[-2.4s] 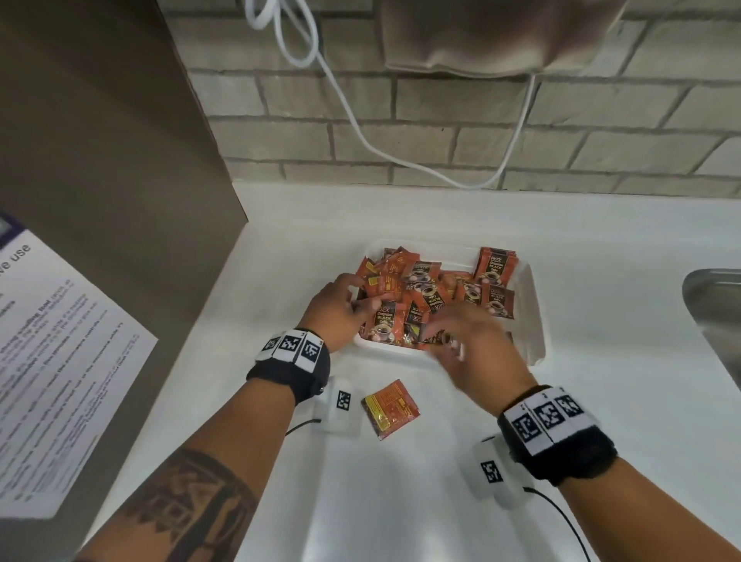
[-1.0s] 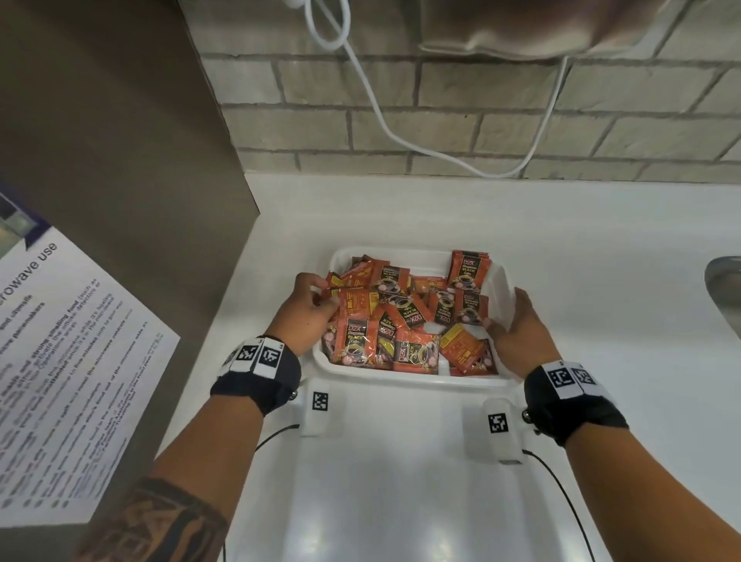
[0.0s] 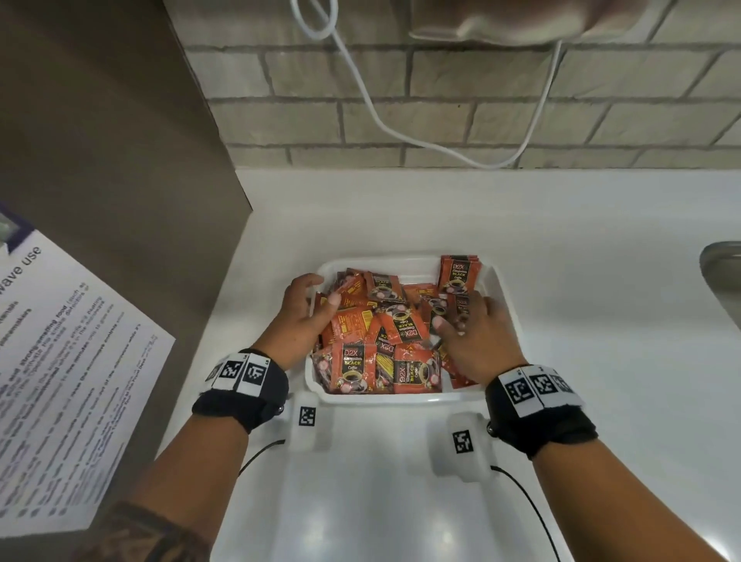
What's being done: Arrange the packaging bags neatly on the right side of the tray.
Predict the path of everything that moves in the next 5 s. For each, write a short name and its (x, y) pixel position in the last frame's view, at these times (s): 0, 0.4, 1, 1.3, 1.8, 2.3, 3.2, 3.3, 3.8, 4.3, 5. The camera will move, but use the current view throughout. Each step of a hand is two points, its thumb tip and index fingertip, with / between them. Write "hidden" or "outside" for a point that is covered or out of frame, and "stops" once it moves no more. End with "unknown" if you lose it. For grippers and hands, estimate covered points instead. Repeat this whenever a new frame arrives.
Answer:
orange sachet with yellow label: (453, 359) (453, 359) (453, 359) (453, 359) (453, 359) (453, 359) (453, 359) (453, 359) (446, 371) (447, 324) (409, 284)
pile of orange sachets: (382, 334) (375, 330) (372, 332) (365, 332) (367, 335) (372, 335) (375, 341) (379, 341) (380, 345) (379, 345) (364, 351)
left hand: (341, 293)/(325, 280) (371, 343)/(345, 273) (386, 378)/(369, 284) (382, 369)/(371, 299) (389, 350)/(372, 282) (391, 358)/(376, 287) (378, 311)/(367, 285) (389, 336)/(379, 286) (394, 341)/(387, 288) (387, 331)/(379, 286) (378, 325)/(369, 289)
right hand: (439, 314)/(468, 287) (419, 293)/(424, 298) (380, 307)/(400, 287) (367, 304)/(378, 289) (381, 310)/(395, 297) (388, 307)/(387, 295) (416, 313)/(418, 311) (397, 314)/(406, 314) (449, 363)/(429, 328) (445, 334)/(442, 320) (410, 281)/(421, 297)

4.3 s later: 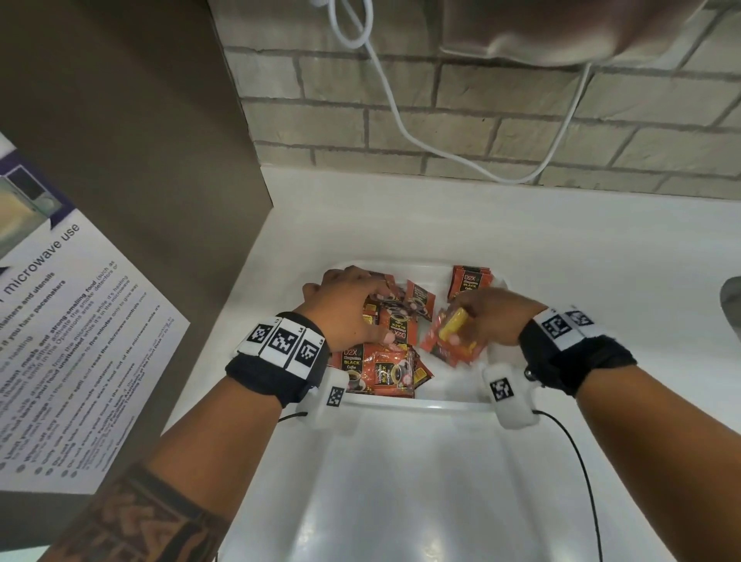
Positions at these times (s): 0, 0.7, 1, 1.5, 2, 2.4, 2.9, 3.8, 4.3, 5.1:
orange sachet with yellow label: (453, 330) (425, 292) (414, 285) (409, 282) (422, 294) (426, 295) (463, 260) (425, 280) (417, 278) hidden
pile of orange sachets: (386, 345) (367, 347) (368, 348) (360, 356) (367, 364) (374, 369) (416, 358) stops
small bunch of orange sachets: hidden hidden hidden (397, 291) (405, 300) (410, 298) (439, 262) (418, 296) (408, 280) (418, 277)
left hand: (394, 334)/(390, 290) (386, 328)/(380, 292) (385, 335)/(378, 299) (383, 333)/(370, 299) (386, 329)/(370, 303) (392, 320)/(370, 300) (392, 276)/(374, 267) (425, 287)/(431, 257) (406, 278)/(414, 242) (427, 275)/(426, 248)
right hand: (451, 343)/(449, 329) (421, 288)/(430, 304) (403, 291)/(413, 293) (404, 278)/(409, 285) (410, 295)/(412, 291) (407, 295)/(415, 289) (444, 255)/(449, 249) (410, 289)/(425, 270) (430, 300)/(439, 274) (435, 272)/(433, 266)

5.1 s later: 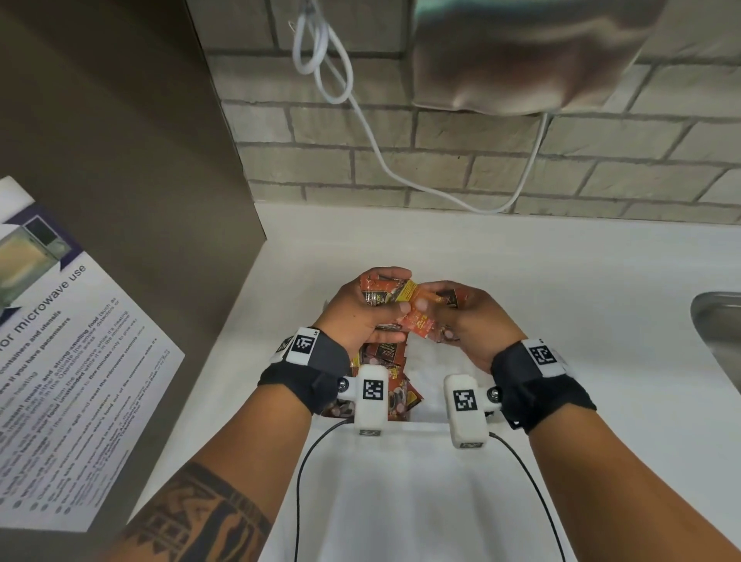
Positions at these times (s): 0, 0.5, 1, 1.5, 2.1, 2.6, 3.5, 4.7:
small bunch of orange sachets: (403, 304) (394, 300) (401, 296) (393, 302) (401, 313) (403, 296) (425, 310) (426, 296)
left hand: (410, 302)/(409, 276) (399, 285)/(402, 281) (408, 286)/(402, 269) (413, 311)/(410, 299) (415, 319)/(406, 296) (404, 293)/(407, 288) (397, 292)/(403, 296) (452, 291)/(457, 276)
right hand: (419, 298)/(417, 292) (412, 319)/(414, 309) (403, 310)/(418, 287) (442, 276)/(435, 254) (409, 338)/(395, 307) (392, 315)/(403, 279) (410, 324)/(406, 297) (433, 303)/(423, 290)

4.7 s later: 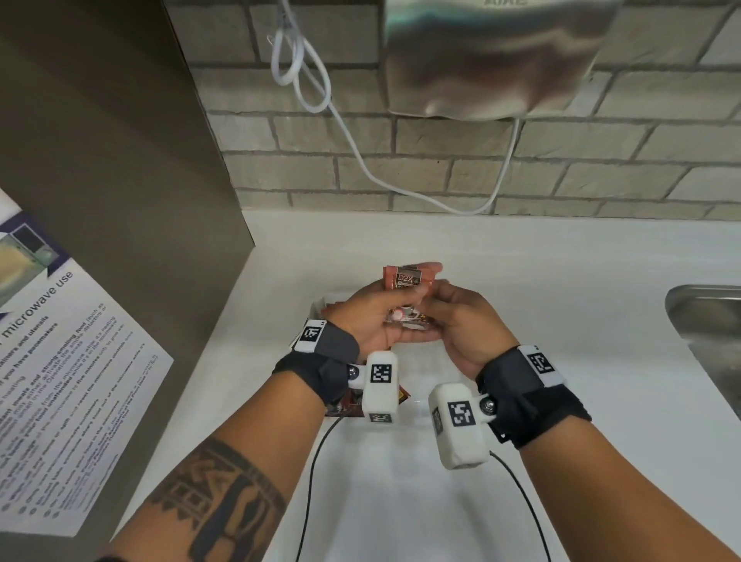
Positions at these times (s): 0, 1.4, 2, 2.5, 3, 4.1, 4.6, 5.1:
small bunch of orange sachets: (408, 294) (410, 281) (441, 330) hidden hidden (424, 297) (434, 347) (438, 349)
orange and black sachet: hidden (428, 280) (441, 306) (441, 307) (441, 307) hidden hidden hidden
orange and black sachet: hidden hidden hidden hidden hidden (443, 291) (452, 303) (445, 308)
left hand: (431, 288)/(437, 275) (435, 300)/(434, 279) (445, 353)/(434, 353) (450, 350)/(445, 346) (445, 351)/(437, 346) (453, 316)/(449, 305) (444, 356)/(441, 359) (450, 354)/(447, 355)
right hand: (414, 301)/(404, 289) (439, 268)/(440, 269) (451, 298)/(449, 299) (455, 300)/(449, 296) (457, 298)/(451, 292) (449, 280)/(452, 276) (462, 288)/(458, 289) (460, 301)/(452, 305)

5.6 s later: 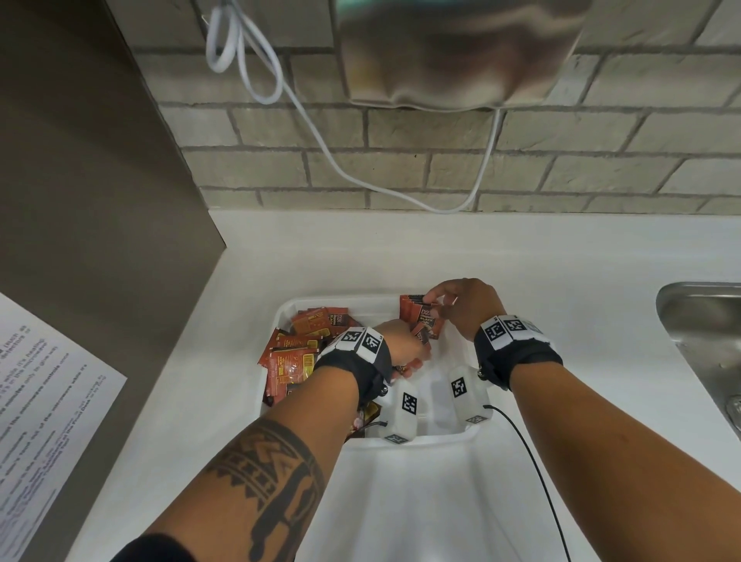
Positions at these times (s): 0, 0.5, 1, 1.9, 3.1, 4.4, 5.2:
small bunch of orange sachets: (412, 357) (412, 356) (399, 303) hidden (395, 371) (399, 370) (382, 338)
orange and black sachet: hidden hidden (419, 301) (425, 320) (412, 330) (411, 329) (412, 341)
left hand: (425, 356)/(423, 354) (424, 352)/(428, 353) (432, 318)/(427, 312) (425, 362)/(419, 359) (409, 370)/(405, 374) (413, 369)/(411, 368) (400, 350)/(395, 352)
right hand: (434, 307)/(428, 302) (437, 301)/(432, 297) (432, 300)/(431, 296) (442, 314)/(436, 312) (425, 321)/(421, 314) (421, 319)/(421, 313) (416, 290)/(416, 289)

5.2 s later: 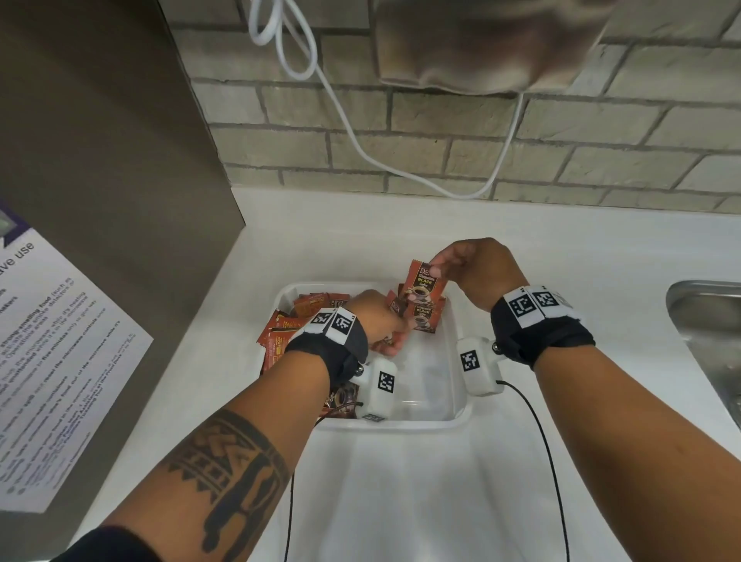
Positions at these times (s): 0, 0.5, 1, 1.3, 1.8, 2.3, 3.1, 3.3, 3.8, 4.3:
small bunch of orange sachets: (396, 315) (410, 360) (413, 356) (410, 356) hidden hidden hidden hidden hidden hidden
orange and black sachet: (423, 284) (422, 307) (421, 305) (427, 309) hidden hidden hidden hidden hidden hidden
orange and black sachet: hidden hidden hidden hidden (422, 311) (425, 295) (426, 309) (426, 310) stops
left hand: (412, 326)/(408, 329) (433, 352)/(421, 356) (431, 348)/(427, 349) (430, 348)/(425, 350) (430, 335)/(440, 322) (437, 323)/(434, 311) (436, 343)/(434, 342) (435, 343)/(432, 343) (435, 344)/(434, 346) (412, 343)/(415, 350)
right hand: (432, 270)/(432, 268) (434, 301)/(426, 306) (433, 305)/(428, 300) (432, 301)/(429, 293) (431, 302)/(431, 298) (440, 278)/(436, 283) (438, 303)/(431, 307) (436, 307)/(431, 301) (433, 308)/(432, 299) (434, 291)/(429, 287)

